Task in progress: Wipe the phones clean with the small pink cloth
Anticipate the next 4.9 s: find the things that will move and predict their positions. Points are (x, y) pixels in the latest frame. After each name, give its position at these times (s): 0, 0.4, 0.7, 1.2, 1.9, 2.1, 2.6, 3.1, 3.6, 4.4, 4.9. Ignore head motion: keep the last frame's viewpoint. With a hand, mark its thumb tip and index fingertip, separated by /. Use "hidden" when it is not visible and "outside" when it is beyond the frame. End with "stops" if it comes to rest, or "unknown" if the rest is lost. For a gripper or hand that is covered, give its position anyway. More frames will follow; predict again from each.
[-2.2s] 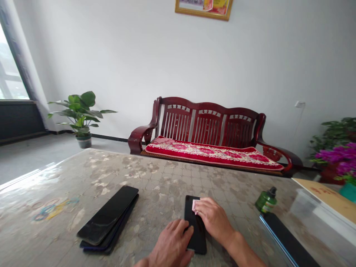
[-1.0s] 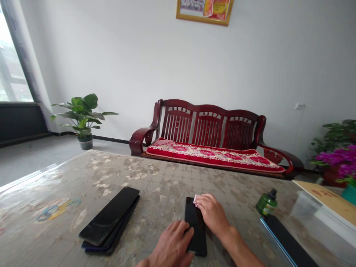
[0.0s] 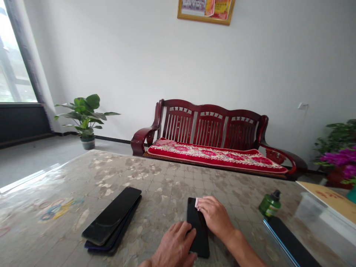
small pink cloth: (197, 202) (196, 212) (192, 199) (189, 200) (195, 206) (196, 209) (195, 210) (196, 210) (194, 210) (198, 203) (202, 209)
left hand: (195, 257)/(196, 235) (195, 257)/(195, 239) (196, 258)/(196, 237) (194, 257)/(196, 238) (194, 249)/(196, 233) (195, 250)/(196, 232) (195, 249)/(197, 231) (192, 250)/(197, 230) stops
right hand: (200, 206)/(194, 209) (198, 215)/(192, 218) (195, 202)/(188, 204) (192, 202)/(186, 206) (199, 209)/(191, 212) (200, 213)/(193, 215) (198, 215)/(192, 218) (198, 215)/(192, 217) (196, 215)/(190, 216) (200, 207)/(193, 210) (205, 213)/(199, 212)

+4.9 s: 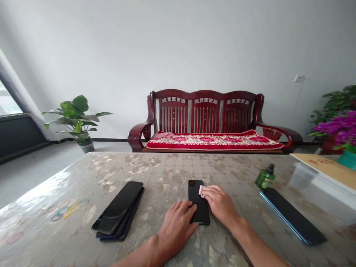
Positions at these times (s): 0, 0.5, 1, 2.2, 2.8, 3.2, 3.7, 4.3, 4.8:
small pink cloth: (202, 191) (199, 193) (195, 194) (196, 189) (200, 184) (193, 183) (194, 182) (193, 202) (197, 202)
left hand: (195, 223)/(198, 209) (194, 224)/(199, 210) (195, 225)/(198, 213) (196, 226)/(197, 215) (198, 226)/(198, 216) (198, 226)/(197, 217) (197, 225)/(197, 216) (177, 203)/(189, 192) (189, 197)/(202, 191)
right hand: (205, 194)/(199, 194) (203, 196)/(196, 198) (199, 198)/(192, 199) (201, 191)/(195, 194) (204, 187)/(198, 187) (196, 184)/(191, 188) (198, 183)/(192, 187) (195, 201)/(193, 208) (200, 203)/(197, 209)

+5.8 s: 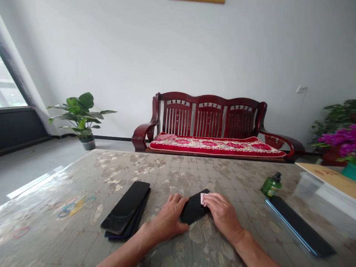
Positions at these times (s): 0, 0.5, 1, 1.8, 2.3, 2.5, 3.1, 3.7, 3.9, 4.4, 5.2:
black smartphone: (194, 207) (196, 207) (198, 202) (199, 202) (198, 200) (199, 200) (202, 198) (201, 196) stops
small pink cloth: (204, 199) (202, 202) (207, 199) (210, 196) (205, 193) (208, 192) (214, 196) (199, 193) (200, 194) (201, 192) (205, 197)
left hand: (183, 228)/(190, 204) (187, 229)/(190, 209) (181, 215)/(190, 198) (185, 213)/(191, 191) (186, 216)/(192, 187) (188, 213)/(194, 184) (187, 209)/(192, 180) (189, 206)/(192, 181) stops
right hand: (207, 204)/(201, 203) (208, 206)/(202, 207) (211, 204)/(205, 203) (215, 201)/(208, 200) (211, 196)/(204, 198) (211, 193)/(206, 196) (218, 200)/(212, 202) (203, 196)/(198, 198) (204, 198)/(200, 201) (204, 195)/(199, 197) (209, 200)/(203, 203)

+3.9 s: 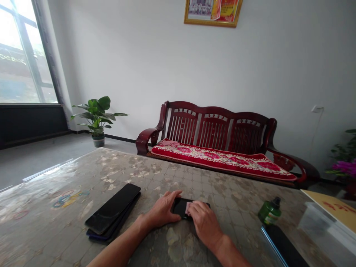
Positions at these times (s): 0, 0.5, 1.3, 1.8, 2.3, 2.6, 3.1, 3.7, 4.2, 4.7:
black smartphone: (190, 209) (190, 209) (191, 209) (190, 210) (191, 210) (192, 210) (194, 209) (194, 205) stops
small pink cloth: (189, 208) (190, 205) (194, 212) (203, 211) (202, 208) (202, 208) (206, 202) (205, 194) (206, 194) (189, 197)
left hand: (176, 219)/(182, 193) (177, 217)/(183, 192) (178, 219)/(184, 193) (180, 224)/(184, 199) (182, 222)/(186, 203) (183, 220)/(187, 204) (186, 213)/(183, 209) (184, 203)/(182, 204) (181, 200)/(182, 200) (182, 202)/(183, 203)
right hand: (192, 212)/(187, 215) (193, 209)/(188, 210) (197, 215)/(191, 217) (207, 215)/(201, 217) (205, 212)/(201, 214) (207, 213)/(200, 212) (212, 205)/(205, 202) (209, 194)/(204, 195) (210, 197)/(206, 193) (194, 199)/(188, 196)

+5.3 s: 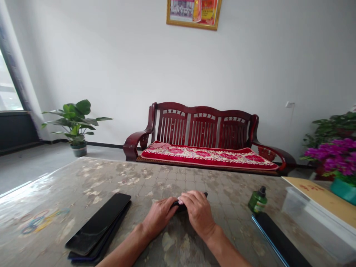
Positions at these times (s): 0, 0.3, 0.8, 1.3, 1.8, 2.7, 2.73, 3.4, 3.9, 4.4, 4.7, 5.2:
black smartphone: (187, 203) (188, 203) (188, 204) (191, 211) (194, 222) (194, 242) (194, 242) (194, 241) (194, 240) (193, 238) stops
small pink cloth: (181, 200) (203, 191) (205, 198) (207, 195) (203, 197) (187, 206) (187, 205) (190, 211) (191, 219) (190, 223) (190, 212) (189, 208)
left hand: (175, 206)/(177, 206) (175, 205)/(177, 204) (176, 207)/(177, 206) (179, 222)/(188, 213) (188, 252)/(195, 224) outside/(198, 252) outside/(198, 253) outside/(196, 253) outside/(195, 251) outside/(190, 236) outside/(190, 231) outside/(189, 226)
right hand: (184, 201)/(178, 199) (207, 192)/(201, 190) (205, 198)/(201, 196) (208, 194)/(204, 190) (204, 197)/(200, 195) (188, 203)/(185, 206) (188, 202)/(186, 206) (195, 210)/(188, 214) (195, 220)/(189, 225) (196, 223)/(189, 230) (195, 214)/(188, 218) (193, 209)/(188, 214)

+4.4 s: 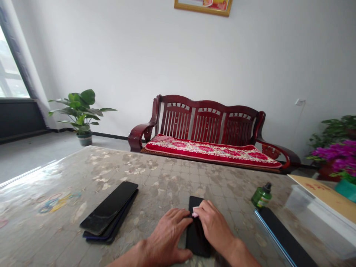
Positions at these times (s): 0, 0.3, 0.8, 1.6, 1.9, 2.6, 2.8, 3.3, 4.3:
small pink cloth: (195, 212) (194, 202) (194, 199) (190, 210) (194, 202) (193, 221) (196, 214) (195, 219) (195, 217)
left hand: (189, 257)/(195, 224) (192, 259)/(195, 219) (192, 258)/(193, 215) (185, 256)/(192, 215) (185, 256)/(193, 216) (184, 256)/(192, 217) (184, 254)/(192, 216) (185, 253)/(193, 216) (188, 246)/(196, 228)
right hand: (201, 213)/(194, 218) (200, 204)/(193, 208) (198, 200)/(192, 204) (194, 211)/(189, 217) (198, 204)/(193, 209) (198, 222)/(193, 228) (200, 214)/(196, 220) (199, 219)/(196, 225) (198, 219)/(195, 225)

